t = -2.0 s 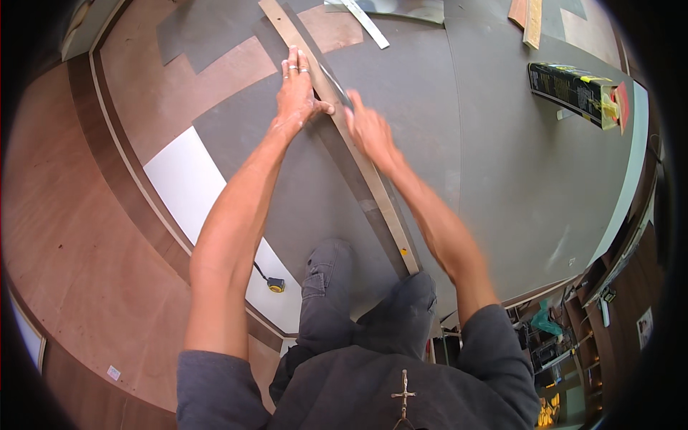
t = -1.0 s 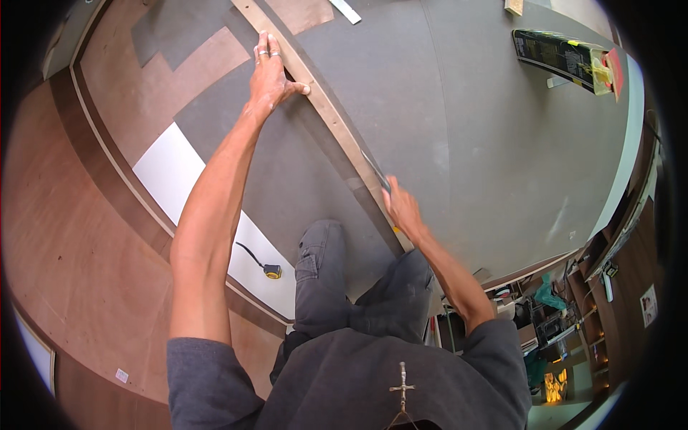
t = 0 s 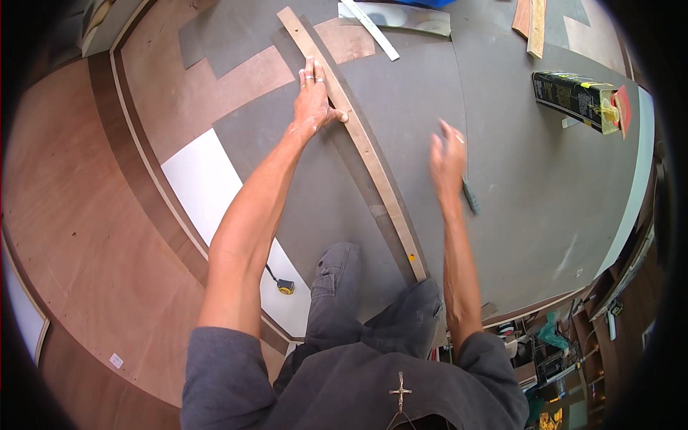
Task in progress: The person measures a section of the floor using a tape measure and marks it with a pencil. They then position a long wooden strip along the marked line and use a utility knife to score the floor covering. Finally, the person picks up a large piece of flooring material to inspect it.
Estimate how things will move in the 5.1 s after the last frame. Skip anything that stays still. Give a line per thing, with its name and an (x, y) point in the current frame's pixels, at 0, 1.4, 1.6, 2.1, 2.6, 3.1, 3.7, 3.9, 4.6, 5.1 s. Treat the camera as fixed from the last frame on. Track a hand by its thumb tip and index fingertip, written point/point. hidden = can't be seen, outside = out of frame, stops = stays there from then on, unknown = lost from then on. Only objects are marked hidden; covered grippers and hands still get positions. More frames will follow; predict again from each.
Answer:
long wooden strip: (356, 128) (360, 131) (360, 135) (363, 143) (370, 158) (369, 152) (398, 205) (400, 215) (402, 218) (376, 175)
long gray laminate strip: (374, 210) (374, 210) (374, 210) (374, 210) (374, 210) (374, 210) (374, 210) (374, 210) (398, 234) (388, 179)
left hand: (345, 122)/(313, 65) (347, 119)/(316, 60) (346, 118)/(314, 61) (346, 117)/(313, 59) (340, 110)/(312, 54) (346, 108)/(314, 59) (399, 223)/(406, 212) (390, 224)/(402, 217) (396, 219)/(408, 213) (373, 183)/(385, 176)
right hand: (436, 137)/(443, 123) (368, 165)/(387, 147) (367, 162)/(385, 147) (379, 166)/(397, 147) (401, 249)/(425, 236) (401, 245)/(414, 236) (402, 229)/(413, 223) (399, 237)/(411, 231) (426, 317)/(424, 315) (418, 308)/(416, 304)

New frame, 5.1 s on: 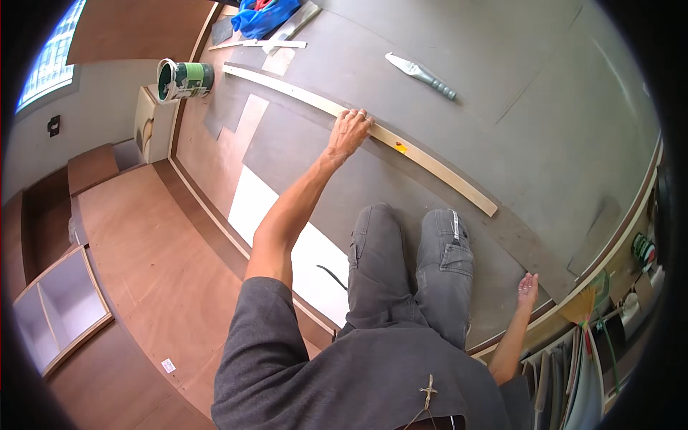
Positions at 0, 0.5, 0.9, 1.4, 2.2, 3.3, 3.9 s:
long wooden strip: (363, 124) (347, 108) (359, 120) (414, 152) (438, 170) (462, 188) (464, 187)
long gray laminate strip: (414, 145) (395, 125) (407, 137) (393, 162) stops
left hand: (368, 133)/(371, 120) (339, 110)/(344, 98) (350, 122)/(356, 111) (424, 165)/(435, 159) (329, 110)/(316, 114) (358, 107)/(348, 114) (358, 107)/(350, 113)
right hand: (537, 274)/(534, 272) (521, 264)/(518, 261) (522, 259)/(517, 259) (530, 257)/(541, 253) (534, 259)/(547, 264) (550, 277)/(551, 277) (552, 276)/(553, 276)

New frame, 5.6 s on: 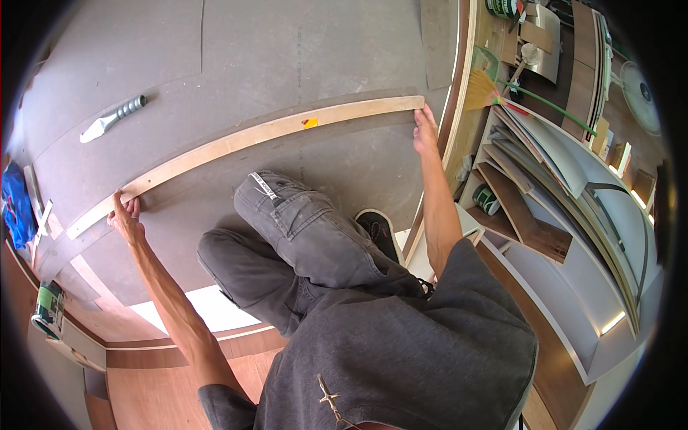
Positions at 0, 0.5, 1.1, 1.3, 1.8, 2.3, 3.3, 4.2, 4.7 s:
long wooden strip: (244, 139) (244, 138) (217, 145) (217, 145) (216, 149) (218, 150) (218, 149) (235, 143) (239, 138)
left hand: (120, 189)/(116, 206) (119, 190)/(116, 205) (123, 187)/(119, 203) (122, 184)/(121, 202) (124, 190)/(123, 206) (125, 187)/(122, 205) (125, 187)/(121, 204) (122, 196)/(114, 211) (145, 184)/(117, 204)

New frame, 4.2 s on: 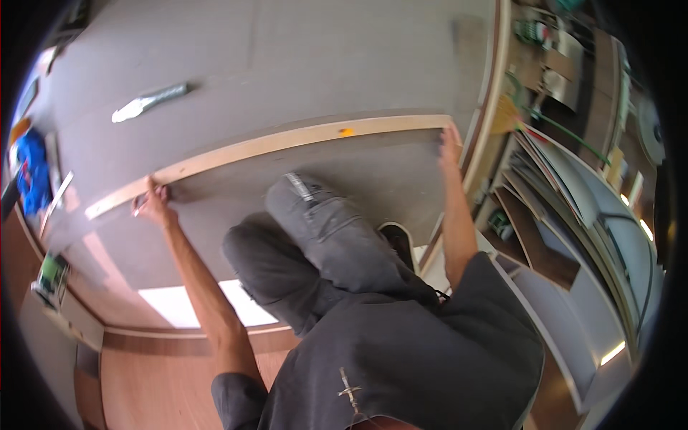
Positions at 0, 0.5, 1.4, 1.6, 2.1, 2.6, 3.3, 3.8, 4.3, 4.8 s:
long wooden strip: (273, 142) (277, 137) (260, 133) (252, 135) (225, 151) (202, 162) stops
knife with gray handle: (151, 101) (151, 101) (151, 101) (151, 101) (151, 101) (131, 165) (129, 178) (148, 155) (128, 174) (139, 164)
left hand: (150, 176)/(139, 190) (176, 168)/(143, 184) (184, 156)/(152, 171) (188, 160)/(150, 177) (188, 164)/(147, 178) (189, 166)/(144, 181) (190, 167)/(147, 178) stops
right hand: (446, 126)/(449, 123) (450, 124)/(455, 123) (424, 117)/(438, 115) (437, 114)/(436, 115) (183, 90)/(170, 71) (143, 164)/(149, 150) (144, 176)/(149, 164) (169, 151)/(175, 137) (141, 172)/(148, 159) (156, 163)/(166, 149)

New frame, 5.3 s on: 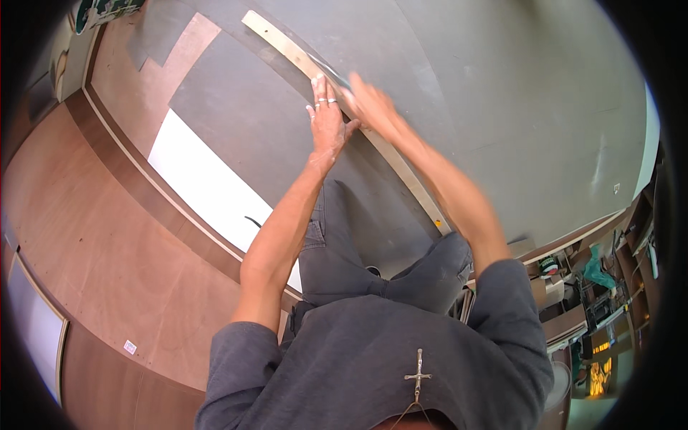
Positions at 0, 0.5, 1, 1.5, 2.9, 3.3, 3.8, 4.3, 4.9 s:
long wooden strip: (371, 133) (369, 129) (367, 127) (366, 129) (367, 127) (368, 127) (352, 111) (345, 96) (340, 90)
knife with gray handle: (339, 78) (333, 58) (294, 35) (358, 91) (341, 79) (433, 123) (427, 81) stops
left hand: (361, 125)/(328, 82) (363, 125)/(326, 80) (363, 126)/(327, 81) (362, 126)/(325, 80) (363, 125)/(329, 82) (364, 124)/(326, 80) (349, 113)/(336, 100) (354, 111)/(346, 97) (352, 111)/(343, 98)
right hand: (344, 92)/(356, 88) (336, 72)/(350, 71) (296, 47)/(310, 43) (361, 107)/(375, 104) (347, 93)/(357, 88) (434, 135)/(444, 128) (290, 63)/(305, 35) (278, 49)/(293, 23) (271, 37)/(281, 15)

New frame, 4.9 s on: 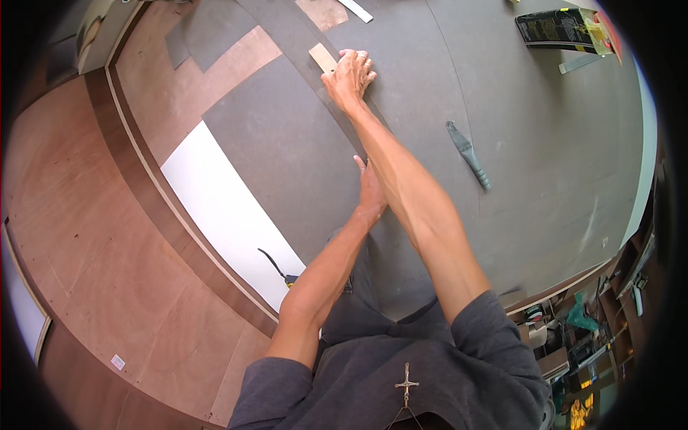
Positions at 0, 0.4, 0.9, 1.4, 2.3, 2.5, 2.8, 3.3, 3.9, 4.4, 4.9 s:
long wooden strip: (387, 145) (390, 146) (393, 171) (395, 169) (398, 167) (396, 166) (397, 164) (396, 166) (384, 141) (384, 144) (384, 146)
knife with gray handle: (468, 154) (468, 154) (468, 154) (464, 147) (354, 76) (399, 148) (353, 72) (437, 167) (450, 124) stops
left hand: (395, 169)/(386, 152) (398, 168)/(388, 148) (399, 182)/(375, 135) (383, 164)/(370, 133) (387, 162)/(361, 100) (387, 162)/(357, 100) (388, 163)/(360, 99) (386, 162)/(356, 99) (374, 133)/(360, 120) (379, 142)/(363, 110) (376, 133)/(356, 111)
right hand: (329, 74)/(344, 54) (331, 74)/(345, 54) (384, 104)/(396, 77) (461, 162)/(470, 151) (362, 96)/(363, 82) (403, 166)/(406, 149) (360, 89)/(363, 77) (434, 184)/(441, 168) (327, 82)/(346, 54) (326, 72)/(340, 51) (321, 70)/(342, 50)

